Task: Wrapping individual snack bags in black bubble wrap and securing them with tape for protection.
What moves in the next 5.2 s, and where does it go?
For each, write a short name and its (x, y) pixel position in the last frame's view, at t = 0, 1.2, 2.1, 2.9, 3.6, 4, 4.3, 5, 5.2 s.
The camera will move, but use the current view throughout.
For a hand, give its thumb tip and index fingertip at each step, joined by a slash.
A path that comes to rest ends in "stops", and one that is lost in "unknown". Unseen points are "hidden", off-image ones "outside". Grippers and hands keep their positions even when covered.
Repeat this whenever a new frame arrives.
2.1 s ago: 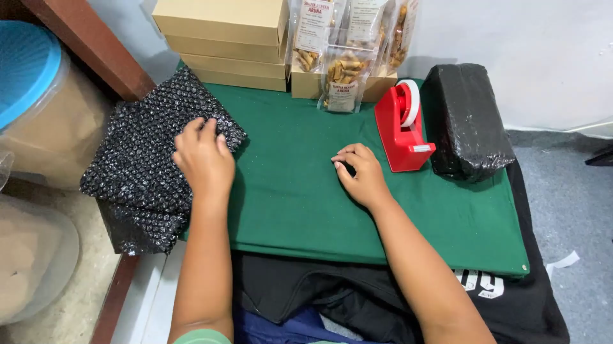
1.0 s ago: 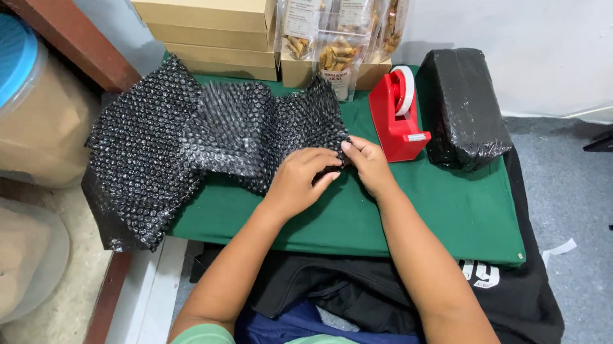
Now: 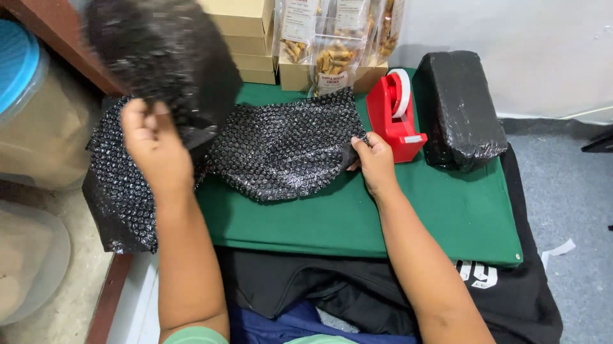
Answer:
black bubble wrap sheet: (285, 148) (309, 144) (302, 147) (322, 148) (323, 168) stops
black bubble wrap sheet: (168, 67) (173, 116) (174, 130) stops
small clear snack bag: (333, 67) (333, 67) (333, 67) (333, 67) (333, 67) (329, 58) (344, 26) (328, 120) (325, 131)
left hand: (158, 108)/(154, 99) (226, 142)/(216, 125) (250, 115)/(288, 106) (322, 163)/(315, 138) (311, 65)/(306, 50) (296, 66)/(303, 55) (299, 88)/(301, 76) (307, 122)/(301, 117) (294, 138)/(290, 135)
right hand: (353, 138)/(353, 146) (382, 136)/(383, 132) (316, 215)/(313, 217) (318, 174)/(320, 143) (364, 60)/(375, 42) (356, 52)/(353, 55) (405, 8)/(404, 13) (366, 117)/(374, 109) (360, 133)/(371, 110)

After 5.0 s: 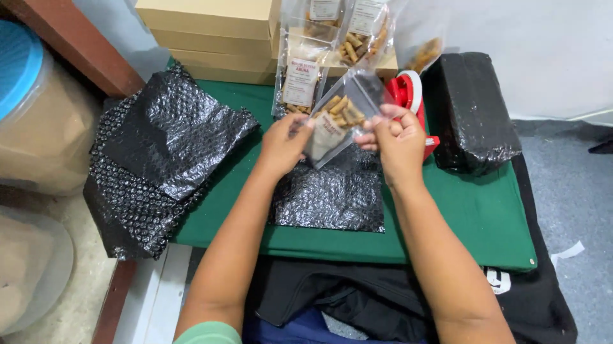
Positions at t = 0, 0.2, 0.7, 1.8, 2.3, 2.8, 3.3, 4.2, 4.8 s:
small clear snack bag: (337, 122) (334, 134) (334, 140) stops
tall labeled snack bag: (300, 78) (300, 78) (302, 81) (314, 16) (307, 16) stops
tall labeled snack bag: (363, 31) (363, 31) (363, 31) (363, 31) (363, 31) (370, 17) (363, 12) (343, 9) (348, 9)
tall labeled snack bag: (421, 50) (421, 50) (421, 50) (443, 36) (451, 18) (430, 18) (431, 16) (385, 11) (388, 15)
left hand: (315, 124)/(308, 119) (302, 140)/(297, 138) (290, 104)/(264, 81) (310, 37)/(280, 8) (333, 67)/(334, 40) (365, 75)/(363, 36) (365, 54)/outside (343, 58)/(321, 7) (342, 66)/(331, 26)
right hand: (376, 119)/(384, 111) (369, 135)/(380, 112) (408, 98)/(408, 93) (477, 38)/(463, 45) (492, 17)/(479, 27) (472, 15)/(461, 22) (473, 13)/(462, 21) (388, 23)/(390, 12) (380, 45)/(414, 13)

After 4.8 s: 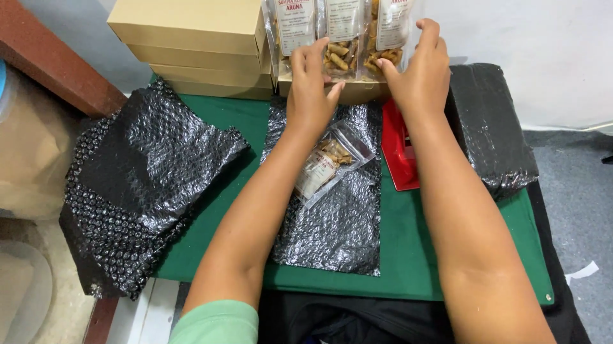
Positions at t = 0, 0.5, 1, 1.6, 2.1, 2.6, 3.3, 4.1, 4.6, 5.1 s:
black bubble wrap sheet: (328, 193) (328, 193) (328, 193) (328, 193) (328, 193) (328, 193) (316, 187) (319, 179) (320, 179) (328, 180)
small clear snack bag: (329, 164) (323, 165) (323, 170) (333, 175) (340, 177) (316, 211) (318, 215) (319, 213) (323, 204) (327, 213)
tall labeled snack bag: (342, 32) (322, 88) stops
tall labeled snack bag: (390, 34) (363, 93) stops
left hand: (339, 83)/(326, 42) (310, 162)/(310, 146) (323, 185)/(308, 143) (334, 188)/(327, 147) (315, 177)/(312, 138) (297, 203)/(294, 177) (300, 277)/(306, 241) (292, 241)/(294, 239) (291, 221)/(301, 198) (289, 224)/(309, 205)
right hand: (381, 61)/(419, 27) (349, 151)/(346, 145) (343, 170)/(345, 146) (354, 169)/(358, 142) (374, 153)/(370, 151) (351, 215)/(356, 193) (332, 276)/(330, 242) (340, 250)/(347, 244) (350, 225)/(351, 222) (348, 241)/(348, 238)

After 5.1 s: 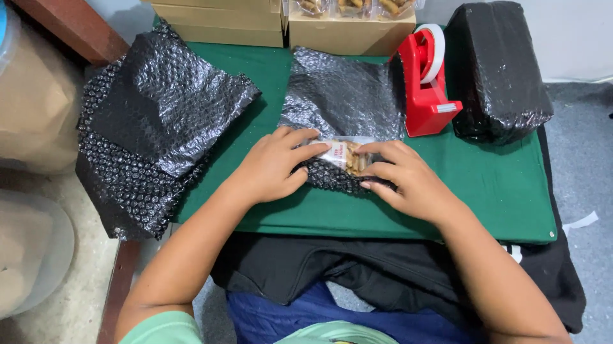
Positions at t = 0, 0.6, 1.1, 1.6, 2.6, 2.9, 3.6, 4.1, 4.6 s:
black bubble wrap sheet: (345, 119) (341, 118) (341, 119) (342, 102) (351, 105) (350, 113) (346, 134) (348, 138) (342, 136)
small clear snack bag: (342, 156) (343, 151) (342, 149) (345, 132) hidden hidden hidden hidden hidden
left hand: (305, 167)/(324, 149) (318, 169)/(328, 148) (312, 161)/(323, 148) (319, 147)/(331, 134) (316, 142)/(325, 112) (311, 122)/(318, 116) (307, 114)/(301, 110) (307, 112)/(297, 106) (359, 170)/(366, 130)
right hand: (363, 181)/(363, 177) (362, 178)/(375, 172) (344, 197)/(348, 168) (366, 164)/(356, 146) (383, 138)/(377, 128) (388, 131)/(387, 136) (378, 144)/(394, 152) (375, 147)/(379, 135) (376, 108)/(374, 95)

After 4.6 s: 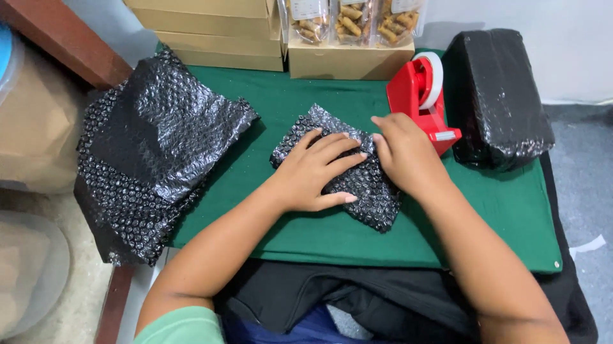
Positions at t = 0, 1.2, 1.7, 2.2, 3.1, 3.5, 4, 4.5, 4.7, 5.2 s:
black bubble wrap sheet: (337, 167) (341, 166) (338, 168) (338, 167) (335, 164) (338, 162) (338, 154) (337, 151) (335, 151) (341, 152)
left hand: (355, 198)/(364, 158) (350, 206)/(348, 157) (345, 215)/(347, 155) (345, 215)/(345, 151) (346, 202)/(350, 132) (343, 187)/(335, 139) (323, 178)/(324, 137) (343, 191)/(346, 139) (338, 180)/(342, 144) (339, 178)/(341, 142)
right hand: (374, 135)/(372, 122) (366, 141)/(369, 117) (356, 138)/(357, 132) (356, 143)/(358, 137) (351, 166)/(355, 162) (344, 193)/(351, 149) (346, 183)/(351, 142) (346, 180)/(353, 142) (348, 183)/(352, 148) (375, 145)/(374, 142)

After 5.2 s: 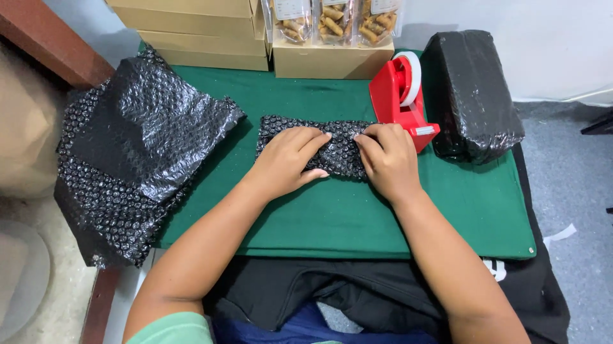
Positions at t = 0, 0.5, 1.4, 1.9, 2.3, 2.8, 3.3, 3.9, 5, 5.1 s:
left hand: (326, 174)/(327, 138) (326, 173)/(327, 132) (322, 172)/(316, 141) (320, 172)/(315, 142) (319, 173)/(314, 143) (320, 172)/(315, 142) (322, 176)/(317, 144) (321, 175)/(314, 140) (321, 177)/(322, 128) (321, 177)/(322, 127)
right hand: (360, 140)/(359, 138) (360, 138)/(356, 136) (421, 118)/(422, 127) (427, 117)/(421, 116) (432, 141)/(434, 141) (430, 155)/(429, 156) (366, 144)/(361, 153) (339, 137)/(337, 145) (331, 132)/(335, 141) (334, 132)/(335, 140)

